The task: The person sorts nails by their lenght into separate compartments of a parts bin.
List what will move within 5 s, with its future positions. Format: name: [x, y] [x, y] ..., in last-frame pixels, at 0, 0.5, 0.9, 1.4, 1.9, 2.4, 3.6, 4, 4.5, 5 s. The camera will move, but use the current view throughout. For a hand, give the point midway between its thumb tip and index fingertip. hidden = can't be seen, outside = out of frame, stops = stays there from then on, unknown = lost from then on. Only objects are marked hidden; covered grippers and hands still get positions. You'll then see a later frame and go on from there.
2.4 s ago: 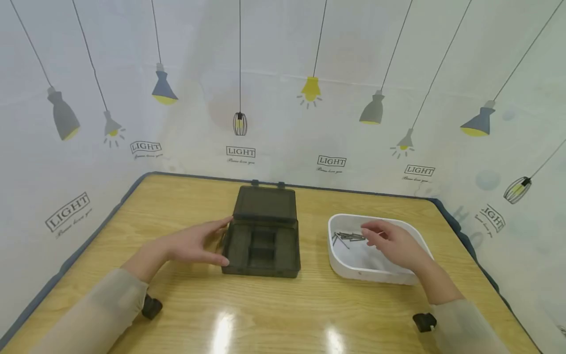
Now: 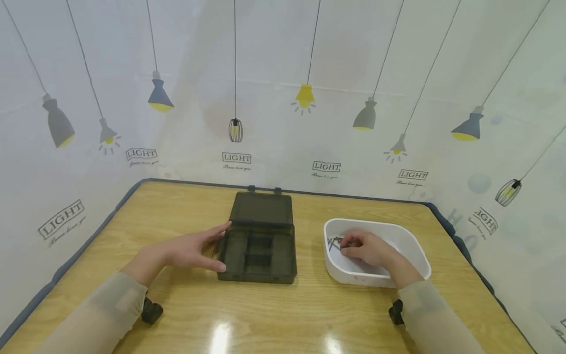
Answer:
short metal nail: hidden hidden hidden [346, 240] [346, 233] [325, 222] [288, 236] [277, 257] stops
right hand: [339, 246] [340, 247] [340, 248] [342, 238] [341, 227] [324, 222] [290, 233] [288, 236] [308, 232] [347, 235]

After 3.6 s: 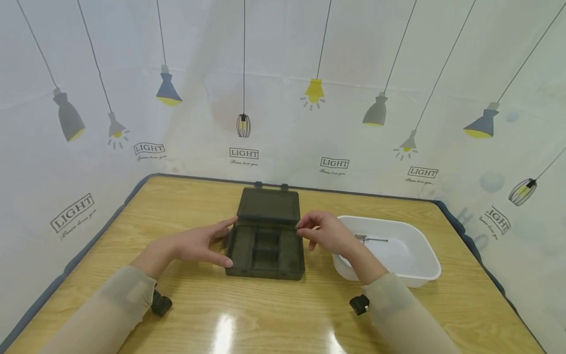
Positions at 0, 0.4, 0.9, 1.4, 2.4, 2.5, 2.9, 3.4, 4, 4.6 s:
short metal nail: [296, 232] [284, 254] stops
short metal nail: hidden hidden hidden hidden hidden hidden [356, 244] [356, 241] [354, 226] [326, 228]
right hand: [298, 230] [296, 233] [316, 229] [355, 232] [351, 243] [351, 244] [350, 244] [353, 239] [351, 225] [326, 224]

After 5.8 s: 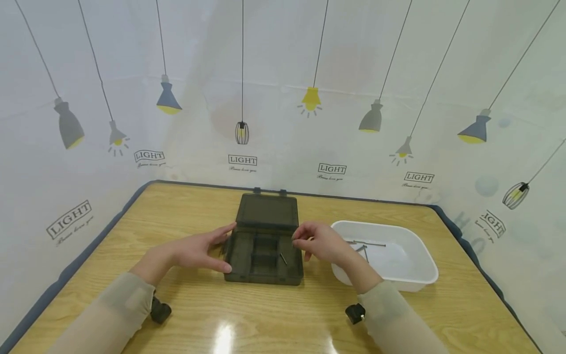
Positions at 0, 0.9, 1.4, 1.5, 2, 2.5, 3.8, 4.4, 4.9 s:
short metal nail: [293, 242] [284, 259] stops
short metal nail: hidden hidden hidden hidden hidden [363, 247] [356, 243] [342, 230] [325, 230]
right hand: [294, 239] [327, 229] [357, 235] [357, 239] [355, 243] [357, 246] [355, 240] [340, 229] [323, 228]

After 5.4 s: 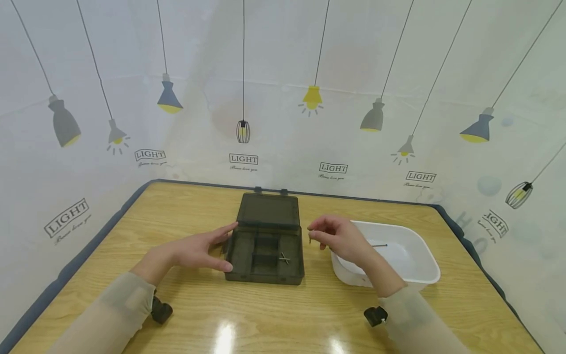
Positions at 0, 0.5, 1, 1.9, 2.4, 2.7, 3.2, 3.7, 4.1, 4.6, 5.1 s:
short metal nail: [310, 237] [292, 240] [285, 263] stops
right hand: [309, 230] [294, 236] [292, 235] [342, 226] [349, 238] [349, 240] [347, 241] [349, 247] [350, 248] [350, 247] [350, 241]

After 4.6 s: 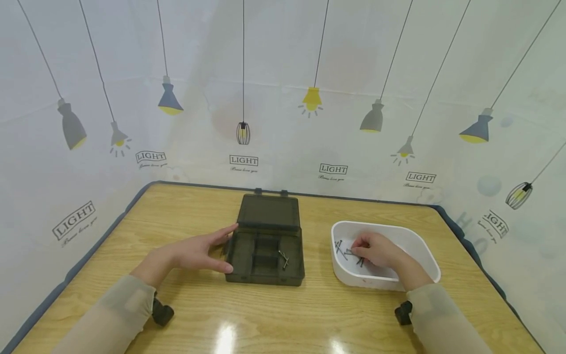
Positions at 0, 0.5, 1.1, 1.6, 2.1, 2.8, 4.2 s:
short metal nail: [351, 250] [352, 240] [342, 235] [327, 229] [308, 231] [291, 239] [287, 255]
right hand: [350, 248] [350, 241] [342, 232] [325, 229] [308, 232] [293, 238] [335, 231]

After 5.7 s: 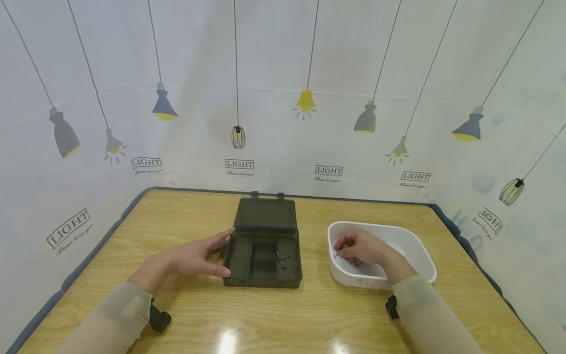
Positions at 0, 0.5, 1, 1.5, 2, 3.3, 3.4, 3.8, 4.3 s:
short metal nail: hidden [340, 250] [339, 246] [341, 237] [337, 232] [308, 232] [305, 233] [296, 239] [292, 247]
right hand: [336, 250] [335, 249] [335, 245] [338, 235] [338, 230] [308, 230] [305, 231] [299, 238] [293, 243]

